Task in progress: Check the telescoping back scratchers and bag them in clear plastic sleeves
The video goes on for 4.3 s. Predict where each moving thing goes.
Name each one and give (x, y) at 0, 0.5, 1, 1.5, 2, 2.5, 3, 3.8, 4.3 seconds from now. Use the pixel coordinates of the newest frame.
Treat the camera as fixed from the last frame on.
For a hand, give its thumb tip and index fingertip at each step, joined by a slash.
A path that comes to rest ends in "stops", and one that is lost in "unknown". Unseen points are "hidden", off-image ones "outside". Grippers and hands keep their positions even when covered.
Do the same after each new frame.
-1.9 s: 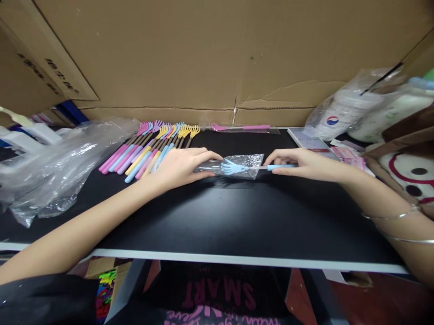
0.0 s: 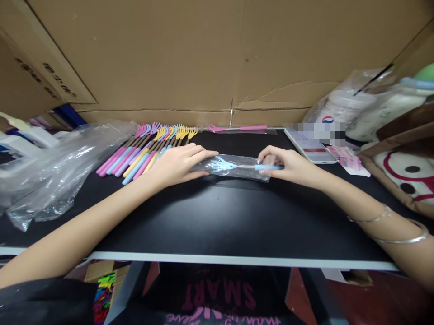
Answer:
blue telescoping back scratcher: (244, 167) (242, 165) (241, 167) (239, 168) (247, 160) (246, 160) (246, 153) (241, 161) (237, 153)
clear plastic sleeve: (213, 165) (215, 166) (219, 168) (223, 168) (230, 160) (233, 163) (237, 153) (243, 161) (239, 153)
left hand: (209, 171)/(214, 154) (208, 172)/(215, 153) (211, 177)/(218, 155) (211, 177)/(219, 155) (201, 168)/(207, 147) (206, 172)/(212, 155) (196, 164)/(202, 142) (201, 170)/(210, 154) (197, 163)/(205, 147)
right hand: (260, 173)/(260, 164) (260, 172)/(257, 161) (258, 173)/(254, 164) (257, 176)/(250, 166) (265, 168)/(262, 156) (264, 162)/(270, 158) (268, 156)/(271, 150) (265, 160)/(263, 156) (278, 142)/(265, 145)

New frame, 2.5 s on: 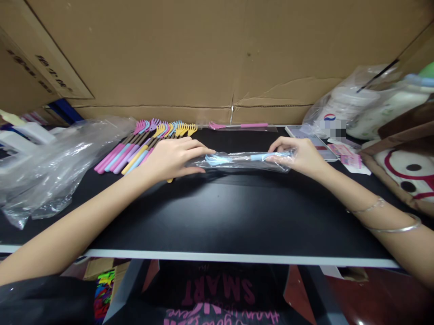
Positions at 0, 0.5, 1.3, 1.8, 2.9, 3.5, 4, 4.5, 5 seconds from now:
blue telescoping back scratcher: (247, 158) (247, 151) (241, 159) (238, 151) (234, 150) (235, 146) (238, 148) (237, 152) (233, 163)
clear plastic sleeve: (233, 161) (237, 151) (243, 159) (240, 150) (238, 149) (238, 145) (241, 146) (238, 156) (234, 164)
left hand: (206, 169)/(212, 153) (196, 162)/(202, 139) (201, 167)/(211, 151) (197, 160)/(205, 144) (198, 147)/(199, 130) (198, 152)/(203, 147) (203, 155)/(204, 153) (216, 136)/(217, 133) (222, 143)/(227, 137)
right hand: (265, 159)/(271, 156) (269, 153)/(273, 148) (267, 158)/(264, 153) (280, 139)/(267, 143) (276, 138)/(269, 142) (299, 122)/(267, 137) (283, 130)/(271, 133) (259, 184)/(253, 181) (241, 196)/(238, 192)

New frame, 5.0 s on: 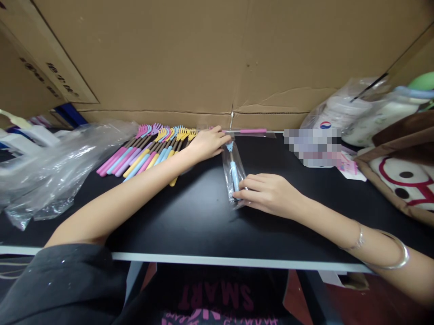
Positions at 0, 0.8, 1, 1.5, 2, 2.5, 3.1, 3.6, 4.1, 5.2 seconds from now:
clear plastic sleeve: (233, 169) (232, 169) (233, 168) (233, 168) (233, 168) (234, 166) (231, 162) (234, 162) stops
left hand: (222, 148)/(227, 142) (241, 216)/(232, 198) (241, 207)/(233, 199) (234, 189)/(227, 191) (233, 187)/(224, 189) (234, 186)/(231, 182) (223, 190)/(229, 180) (218, 202)/(231, 180) (221, 204)/(230, 182) (226, 194)/(233, 184)
right hand: (239, 200)/(236, 196) (242, 211)/(244, 203) (244, 214)/(245, 207) (240, 194)/(245, 195) (240, 194)/(249, 194) (242, 192)/(242, 187) (248, 196)/(232, 190) (264, 208)/(239, 187) (263, 208)/(238, 187) (243, 187)/(239, 187)

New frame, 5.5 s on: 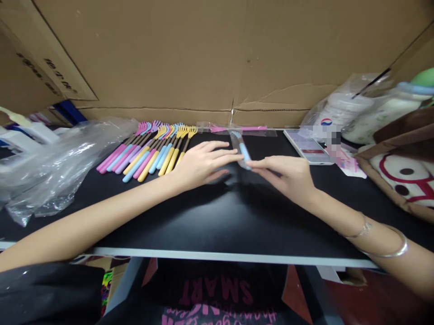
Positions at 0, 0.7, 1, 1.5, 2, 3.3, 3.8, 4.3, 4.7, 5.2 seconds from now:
blue telescoping back scratcher: (243, 148) (246, 138) (239, 147) (232, 152) (234, 145) (240, 127) (237, 124) (237, 129) stops
clear plastic sleeve: (241, 147) (247, 137) (237, 147) (229, 151) (229, 144) (237, 124) (234, 122) (234, 128) stops
left hand: (228, 168)/(240, 156) (221, 148)/(220, 137) (213, 150)/(212, 144) (209, 153)/(207, 146) (198, 140)/(199, 135) (205, 122)/(205, 117) (208, 121)/(205, 116) (211, 121)/(209, 121) (212, 121)/(211, 120) (158, 119)/(159, 117)
right hand: (254, 169)/(247, 168) (286, 130)/(284, 132) (273, 142)/(269, 145) (265, 151)/(266, 154) (267, 147)/(269, 152) (274, 131)/(274, 129) (263, 126)/(270, 122) (264, 130)/(266, 127) (265, 129)/(267, 129) (265, 147)/(265, 148)

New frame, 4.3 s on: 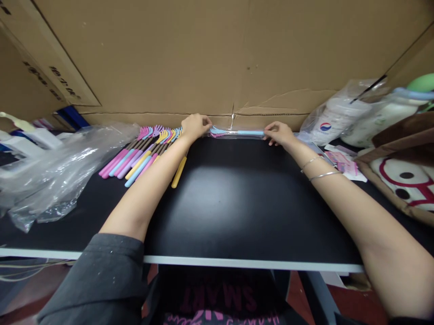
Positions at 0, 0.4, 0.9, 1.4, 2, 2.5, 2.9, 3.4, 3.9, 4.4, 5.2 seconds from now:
clear plastic sleeve: hidden hidden hidden hidden hidden (94, 154) (150, 124) (211, 171) (214, 173) (238, 154) (237, 163)
left hand: (211, 125)/(210, 126) (213, 126)/(211, 125) (160, 124)/(160, 122) unknown
right hand: (264, 134)/(265, 131) (265, 134)/(267, 133) (266, 151)/(265, 152) (273, 178)/(270, 175) (277, 181)/(271, 177) (277, 181)/(270, 177) (268, 167)/(261, 164) (263, 174)/(251, 165) (266, 169)/(263, 170) (298, 140)/(298, 141) (283, 149)/(280, 144)

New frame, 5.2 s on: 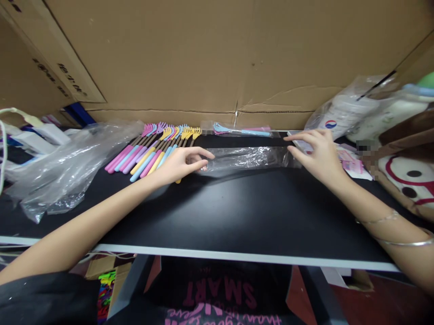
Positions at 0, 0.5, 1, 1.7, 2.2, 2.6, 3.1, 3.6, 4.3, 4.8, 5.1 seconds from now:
clear plastic sleeve: (241, 160) (227, 166) (231, 169) (240, 169) (244, 159) (236, 163) (237, 165) (233, 156) (233, 156) (232, 157) (229, 159)
yellow telescoping back scratcher: (188, 154) (188, 154) (188, 154) (188, 154) (188, 154) (188, 154) (188, 154) (190, 153) (192, 143) (229, 125) (267, 163)
left hand: (210, 163)/(211, 160) (214, 170)/(217, 158) (209, 170)/(216, 155) (222, 192)/(229, 187) (223, 188)/(224, 170) (223, 190)/(229, 183) (223, 189)/(234, 179) (222, 188)/(232, 179) (222, 189)/(232, 179) (222, 188)/(232, 177) (226, 182)/(225, 176)
right hand: (287, 147)/(284, 142) (260, 173)/(252, 152) (259, 167)/(250, 157) (253, 160)/(247, 162) (255, 148)/(254, 153) (242, 152)/(243, 157) (211, 146)/(207, 146) (182, 156)/(186, 155) (190, 146)/(189, 145) (235, 142)/(241, 137) (269, 171)/(275, 165)

